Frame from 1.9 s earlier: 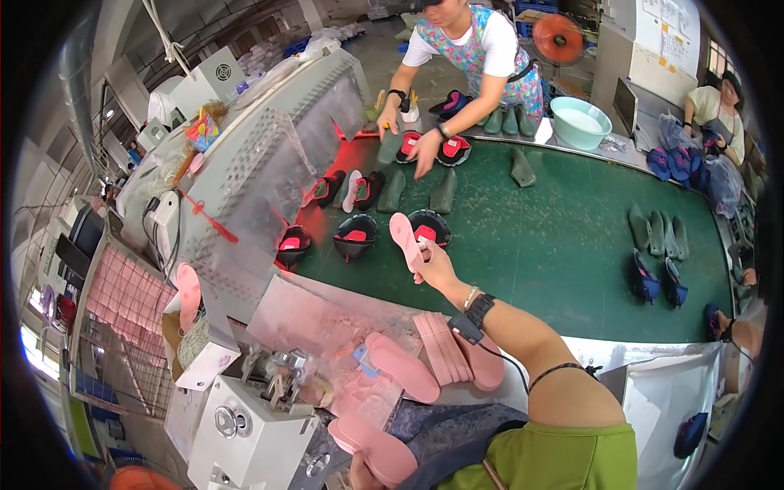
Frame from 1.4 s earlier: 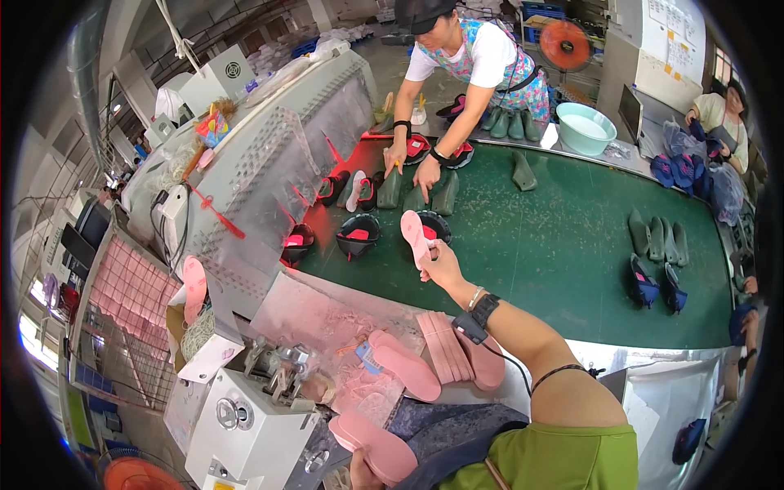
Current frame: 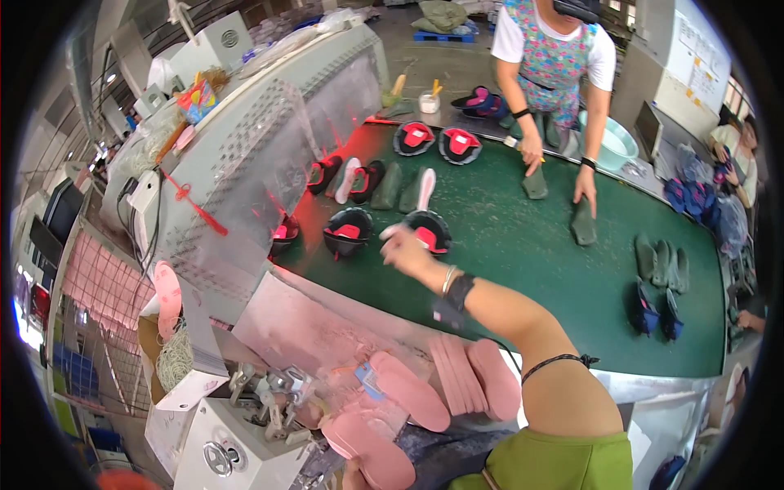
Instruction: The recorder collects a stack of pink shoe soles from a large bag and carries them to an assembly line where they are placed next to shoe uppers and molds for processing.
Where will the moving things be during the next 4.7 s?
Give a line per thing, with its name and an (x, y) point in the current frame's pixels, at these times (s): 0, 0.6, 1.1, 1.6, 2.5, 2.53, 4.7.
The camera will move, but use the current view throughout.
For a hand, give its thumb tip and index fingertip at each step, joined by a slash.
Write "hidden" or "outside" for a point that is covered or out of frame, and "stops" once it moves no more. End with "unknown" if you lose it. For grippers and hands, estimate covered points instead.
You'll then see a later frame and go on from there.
stack of pink soles: (369, 451) (375, 474) outside (356, 484) (365, 453) (366, 452) (411, 474)
pink sole: hidden (364, 414) (285, 362) (294, 327) (346, 203) (345, 205) (364, 186)
pair of green shoe molds: (677, 267) (677, 267) (677, 267) (677, 267) (677, 267) (677, 267) (719, 266)
left hand: (358, 459)/(373, 451) (364, 473)/(375, 460) outside/(373, 479) (348, 480)/(360, 465) (360, 466)/(369, 456) (360, 469)/(370, 459) (403, 483)/(404, 462)
right hand: (388, 254)/(385, 243) (369, 410)/(367, 403) (316, 377)/(311, 365) (292, 352)/(297, 352) (340, 242)/(345, 220) (332, 257)/(336, 228) (706, 282)/(699, 276)

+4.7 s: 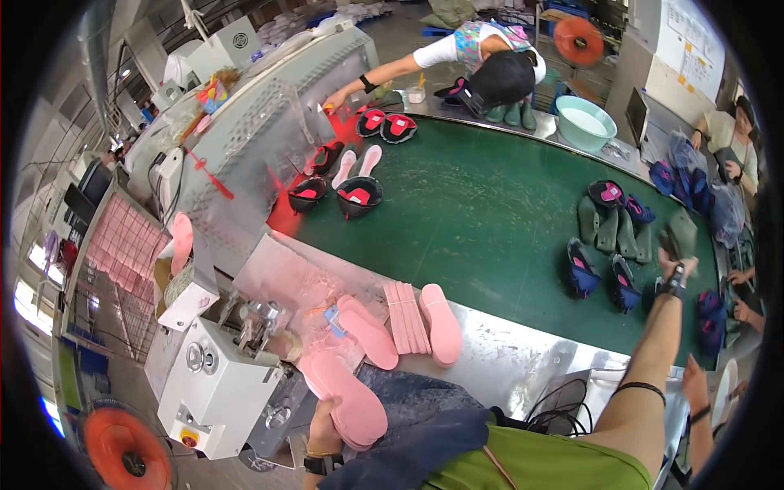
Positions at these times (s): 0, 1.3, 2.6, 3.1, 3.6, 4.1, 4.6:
stack of pink soles: (344, 397) (327, 415) (328, 415) (349, 405) (342, 407) (328, 407) (329, 431)
pink sole: hidden (312, 349) (442, 206) (584, 223) (559, 214) stops
pink sole: hidden hidden hidden hidden hidden (327, 365) (272, 308)
left hand: (334, 402)/(340, 387) (319, 409)/(330, 398) (314, 419)/(335, 415) (345, 404)/(368, 405) (332, 411)/(354, 410) (317, 400)/(331, 390) (320, 430)/(331, 414)
right hand: (667, 251)/(660, 247) (317, 340)/(319, 336) (432, 233)/(443, 228) (583, 236)/(585, 234) (496, 240)/(498, 232) (339, 376)/(338, 362) (291, 321)/(291, 298)

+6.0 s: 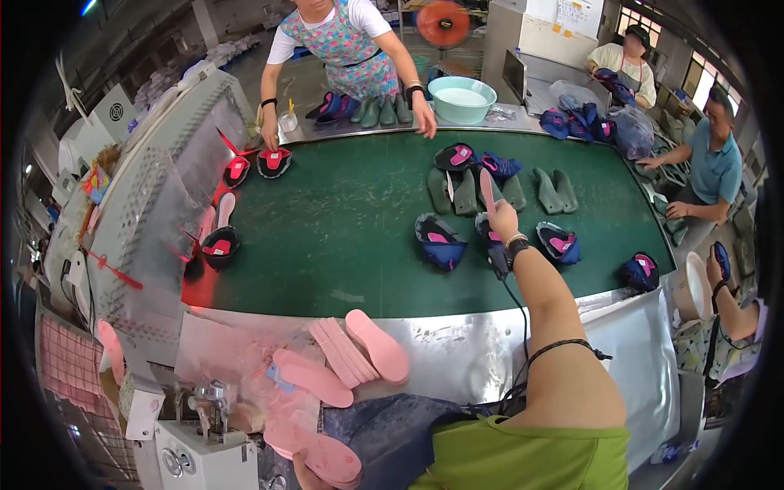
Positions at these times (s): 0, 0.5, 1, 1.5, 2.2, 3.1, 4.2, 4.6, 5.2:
stack of pink soles: (314, 453) (315, 455) (317, 463) (320, 480) (324, 489) (315, 460) (320, 474) (320, 481) (314, 452)
pink sole: (488, 191) (456, 189) stops
pink sole: hidden hidden (309, 431) (240, 386) (211, 337) (498, 190) hidden hidden (469, 193)
pink sole: hidden hidden hidden hidden hidden hidden (289, 403) (223, 365) (219, 327)
left hand: (301, 454)/(319, 442) (301, 449)/(316, 434) (307, 454)/(311, 442) (314, 483)/(317, 464) outside/(321, 476) (307, 460)/(320, 452) (312, 473)/(319, 460) (309, 480)/(316, 463) (309, 456)/(316, 444)
right hand: (492, 210)/(495, 207) (441, 210)/(442, 202) (301, 420)/(305, 413) (234, 377)/(236, 367) (214, 363)/(224, 362) (504, 205)/(507, 202) (271, 397)/(272, 393) (244, 373)/(241, 361) (222, 352)/(228, 351)

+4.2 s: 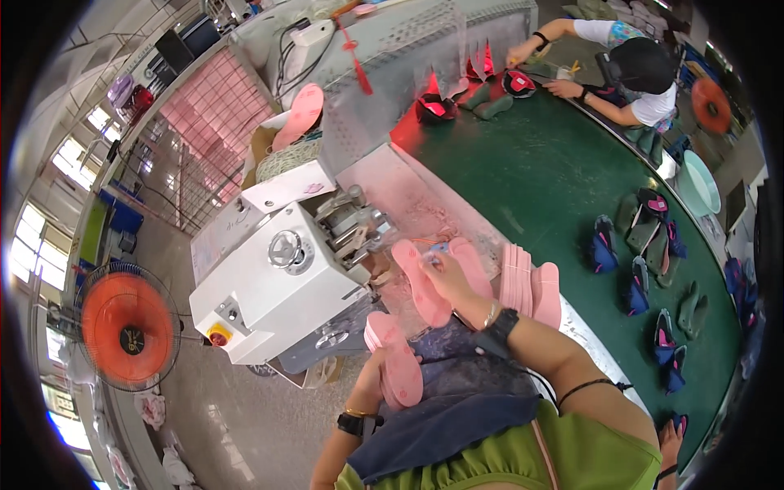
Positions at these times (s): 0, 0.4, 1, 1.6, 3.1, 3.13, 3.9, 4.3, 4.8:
stack of pink soles: (394, 358) (390, 363) (408, 336) (429, 306) (407, 377) (408, 376) (438, 329) (422, 355) (419, 390)
pink sole: (420, 282) (387, 209) (405, 178) (475, 91) (475, 91) (475, 91) (475, 91) hidden hidden
pink sole: hidden hidden hidden hidden (384, 207) (392, 201) (491, 107) stops
left hand: (392, 352)/(405, 346) (383, 355)/(400, 346) (403, 336)/(415, 331) (424, 325)/(428, 316) (398, 373)/(423, 371) (401, 368)/(425, 367) (409, 323)/(421, 326) (412, 352)/(433, 359) (416, 387)/(429, 374)
right hand: (420, 266)/(421, 263) (412, 229)/(416, 219) (399, 199)/(402, 202) (434, 128)/(434, 121) (396, 222)/(400, 227) (400, 216)/(404, 221) (442, 153)/(442, 142) (480, 313)/(475, 308) (439, 381)/(452, 375)

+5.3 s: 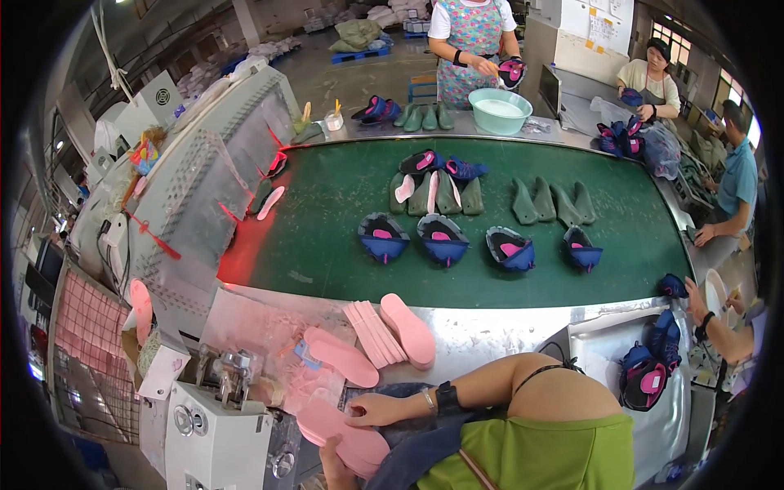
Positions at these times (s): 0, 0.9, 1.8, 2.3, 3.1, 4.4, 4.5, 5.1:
stack of pink soles: (343, 437) (343, 445) (319, 441) (338, 450) (329, 454) (340, 452) (345, 460) (344, 457)
pink sole: hidden (324, 388) (321, 412) (250, 350) (302, 256) (452, 193) stops
pink sole: hidden hidden hidden hidden hidden (326, 403) (306, 384) (270, 354)
left hand: (337, 439)/(345, 423) (330, 440)/(343, 430) (300, 434)/(315, 420) (322, 446)/(340, 434) (309, 449)/(330, 441) (334, 445)/(341, 436) (334, 453)/(343, 443) (326, 453)/(352, 446)
right hand: (347, 423)/(360, 416) (331, 376)/(327, 369) (317, 410)/(322, 408) (266, 353)/(263, 338) (308, 267)/(310, 271) (327, 388)/(327, 384) (305, 371)/(306, 365) (276, 334)/(272, 326)

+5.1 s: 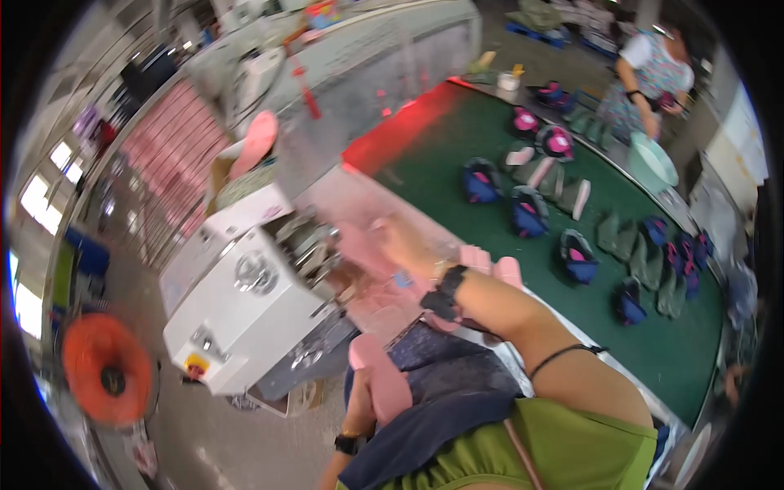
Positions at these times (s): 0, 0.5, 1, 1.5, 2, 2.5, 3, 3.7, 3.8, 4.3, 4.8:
stack of pink soles: (381, 377) (373, 383) (392, 358) (392, 349) (385, 333) (393, 339) (394, 362) (395, 378) (400, 375) (385, 398) (383, 393)
pink sole: (519, 156) (519, 156) (519, 156) (519, 156) (511, 144) stops
pink sole: (364, 249) (390, 190) (623, 232) (606, 217) stops
pink sole: hidden hidden hidden hidden hidden hidden hidden hidden hidden (378, 286) (368, 255)
left hand: (367, 366)/(394, 369) (360, 372)/(386, 375) (386, 348)/(403, 356) (387, 340)/(402, 343) (375, 331)/(395, 341) (387, 333)/(406, 344) (395, 351)/(399, 337) (382, 364)/(395, 361) (386, 358)/(394, 357) (375, 385)/(395, 380) (373, 380)/(394, 378)
right hand: (379, 233)/(377, 225) (387, 204)/(388, 205) (617, 247)/(621, 239) (507, 205)/(509, 192) (495, 161)/(500, 160) (441, 238)/(436, 229) (420, 356)/(420, 355) (411, 361)/(414, 351) (415, 352)/(418, 342) (372, 264)/(372, 257) (378, 241)/(383, 222)

